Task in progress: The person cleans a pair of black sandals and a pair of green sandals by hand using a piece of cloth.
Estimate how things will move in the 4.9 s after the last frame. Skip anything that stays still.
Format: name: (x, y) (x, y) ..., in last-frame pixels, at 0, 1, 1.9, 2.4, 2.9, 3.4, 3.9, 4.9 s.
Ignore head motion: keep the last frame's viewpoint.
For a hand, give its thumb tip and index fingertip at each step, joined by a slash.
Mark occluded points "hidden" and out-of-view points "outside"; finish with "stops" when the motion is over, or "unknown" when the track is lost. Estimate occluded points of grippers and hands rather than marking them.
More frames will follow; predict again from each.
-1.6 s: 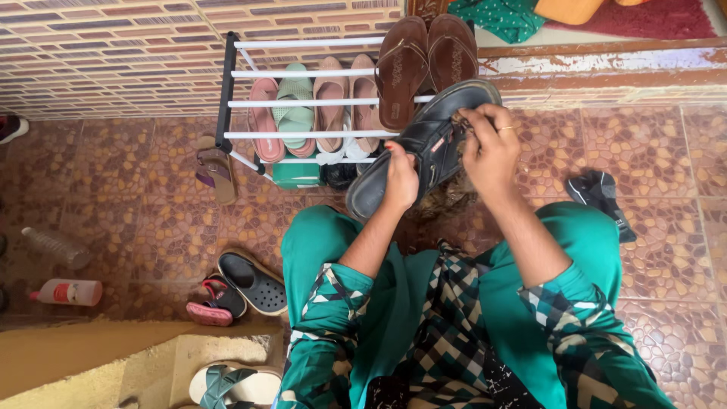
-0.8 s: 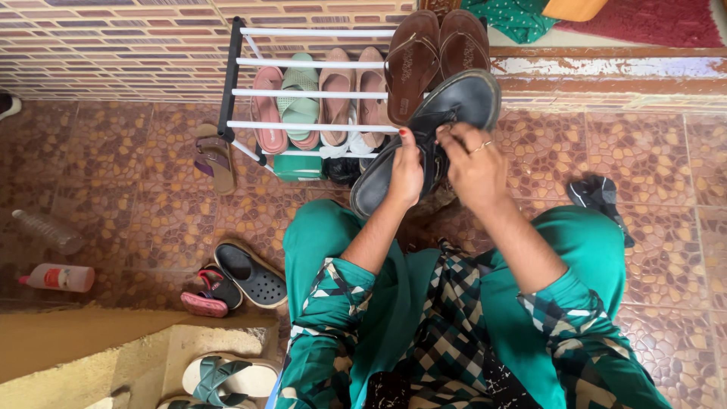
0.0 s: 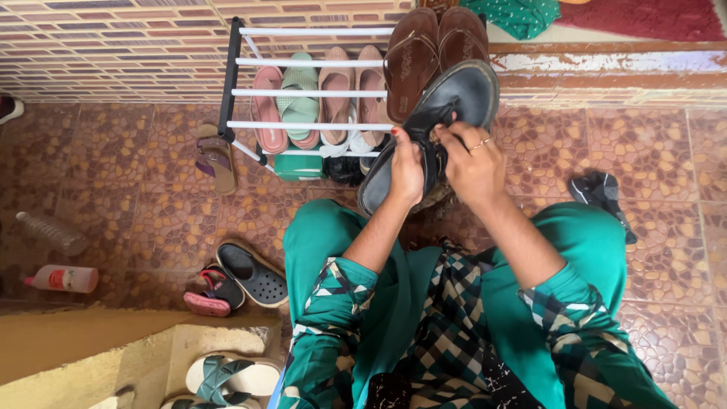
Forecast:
black thong sandal: (432, 134) (395, 116) (379, 106) (368, 113) (354, 76) (359, 74) (360, 72) (365, 55)
brown patterned cloth: (436, 191) (422, 183) (415, 189) (415, 190) (449, 189) (454, 181) (457, 190) (362, 107)
left hand: (393, 127)/(437, 117) (332, 120)/(380, 87) (321, 120)/(362, 86) (316, 130)/(353, 91) (329, 47)/(355, 44) (377, 140)/(320, 93) (374, 134)/(318, 93) (358, 101)/(349, 98)
right hand: (452, 141)/(440, 128) (421, 170)/(419, 158) (406, 182)/(414, 174) (405, 180)/(411, 168) (436, 166)/(443, 153) (446, 150)/(457, 139) (445, 151)/(454, 142) (366, 131)/(358, 97)

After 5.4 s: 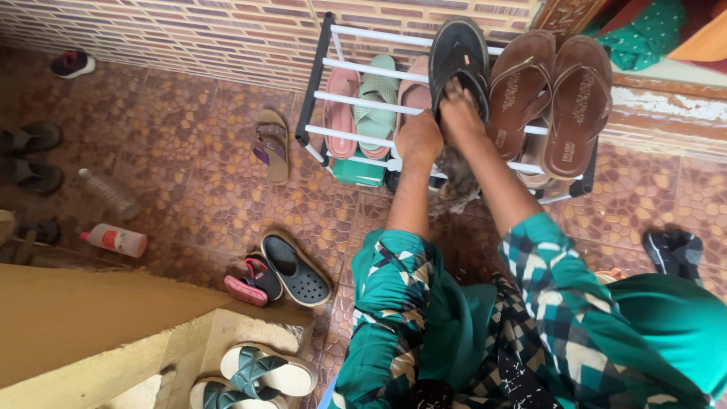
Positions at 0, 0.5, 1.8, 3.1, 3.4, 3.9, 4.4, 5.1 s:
black thong sandal: (459, 75) (459, 82) (463, 88) (461, 87) (458, 92) (457, 92) (463, 99) (457, 87)
brown patterned cloth: (457, 182) (448, 188) (477, 131) (459, 112) (460, 192) (457, 99) (475, 189) (465, 111)
right hand: (451, 114)/(440, 94) (442, 99)/(466, 74) (448, 158)/(454, 135) (453, 151)/(463, 132) (452, 119)/(450, 93) (442, 106)/(460, 90) (506, 218)/(488, 202) (442, 123)/(447, 95)

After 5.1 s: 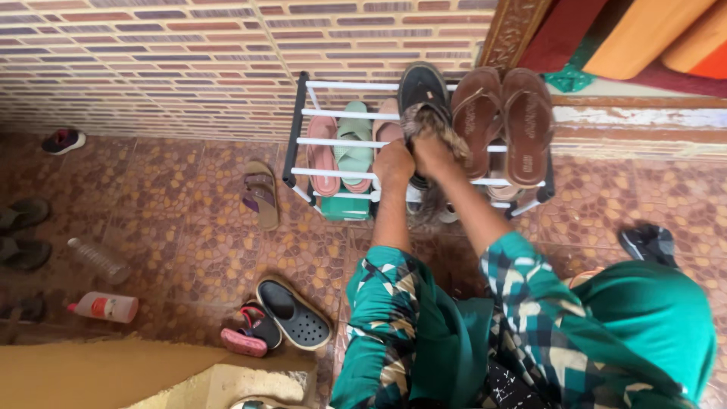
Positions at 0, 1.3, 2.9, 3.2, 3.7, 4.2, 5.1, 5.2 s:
black thong sandal: (425, 116) (461, 99) stops
brown patterned cloth: (436, 136) (462, 193) (418, 239) (427, 228) (414, 239) (414, 210) (406, 213) (408, 211)
left hand: (402, 149)/(404, 148) (440, 150)/(430, 134) outside outside outside outside (163, 391)/(165, 362) (174, 381)/(176, 352)
right hand: (417, 149)/(417, 124) (485, 176)/(491, 169) (418, 200)/(425, 204) (417, 201)/(422, 200) (418, 203)/(414, 201) (411, 193)/(413, 189) (397, 195)/(406, 190) (399, 192)/(407, 188)

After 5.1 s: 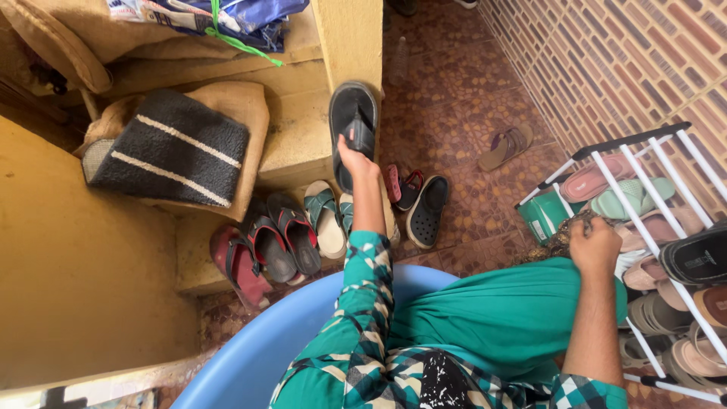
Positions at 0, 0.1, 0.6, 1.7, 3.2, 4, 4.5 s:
black thong sandal: (353, 134) (364, 140) (637, 157) outside outside outside outside
brown patterned cloth: (563, 239) (566, 240) (695, 330) outside outside outside outside
left hand: (340, 135)/(354, 126) (351, 136)/(365, 128) (553, 138)/(570, 146) outside outside outside outside
right hand: (578, 221)/(586, 228) (583, 221)/(589, 228) outside outside outside (726, 393)/outside outside

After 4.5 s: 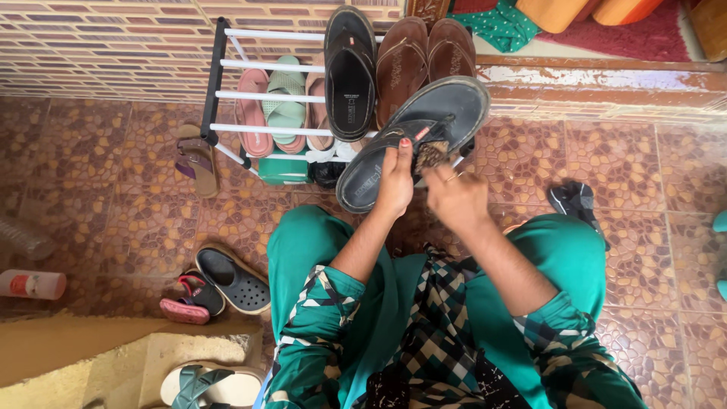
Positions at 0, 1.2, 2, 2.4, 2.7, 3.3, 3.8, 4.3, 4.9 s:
black thong sandal: (415, 139) (400, 125) (417, 114) (395, 104) (401, 105) (394, 126) (433, 134) (461, 135) (447, 129)
brown patterned cloth: (432, 159) (412, 147) (436, 125) (423, 158) (428, 150) (465, 174) (466, 194) (476, 194) (468, 188)
left hand: (405, 141)/(418, 138) (377, 129)/(400, 124) (375, 131)/(403, 116) (356, 124)/(384, 103) (355, 117)/(388, 101) (423, 168)/(395, 111) (441, 187)/(426, 120) (444, 185)/(394, 99) (438, 159)/(406, 132)
right hand: (440, 179)/(429, 168) (412, 180)/(412, 164) (418, 181)/(427, 128) (402, 203)/(409, 173) (413, 172)/(423, 158) (496, 145)/(494, 140) (493, 118)/(503, 113) (521, 101)/(513, 112) (520, 111)/(510, 113)

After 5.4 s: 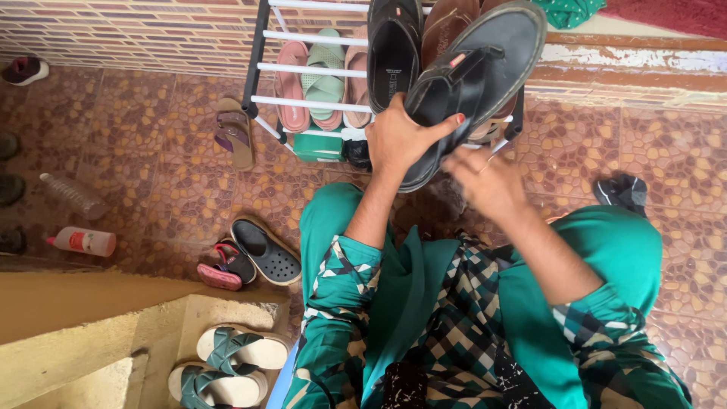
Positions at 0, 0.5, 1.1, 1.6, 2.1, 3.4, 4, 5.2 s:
black thong sandal: (463, 91) (466, 98) (470, 109) (473, 121) (472, 109) (452, 92) (489, 118) (485, 136)
brown patterned cloth: (452, 191) (459, 183) (481, 175) (464, 193) (489, 156) (481, 153) (546, 127) (538, 133)
left hand: (460, 120)/(412, 110) (459, 129)/(406, 107) (457, 141)/(409, 112) (461, 148)/(415, 116) (459, 132)/(417, 112) (442, 117)/(419, 103) (440, 133)/(440, 115) (447, 136)/(445, 121)
right hand: (470, 175)/(450, 160) (480, 154)/(477, 136) (500, 139)/(505, 119) (486, 144)/(490, 124) (528, 103)/(535, 83) (483, 154)/(517, 107) (586, 97)/(591, 77) (557, 106)/(555, 97)

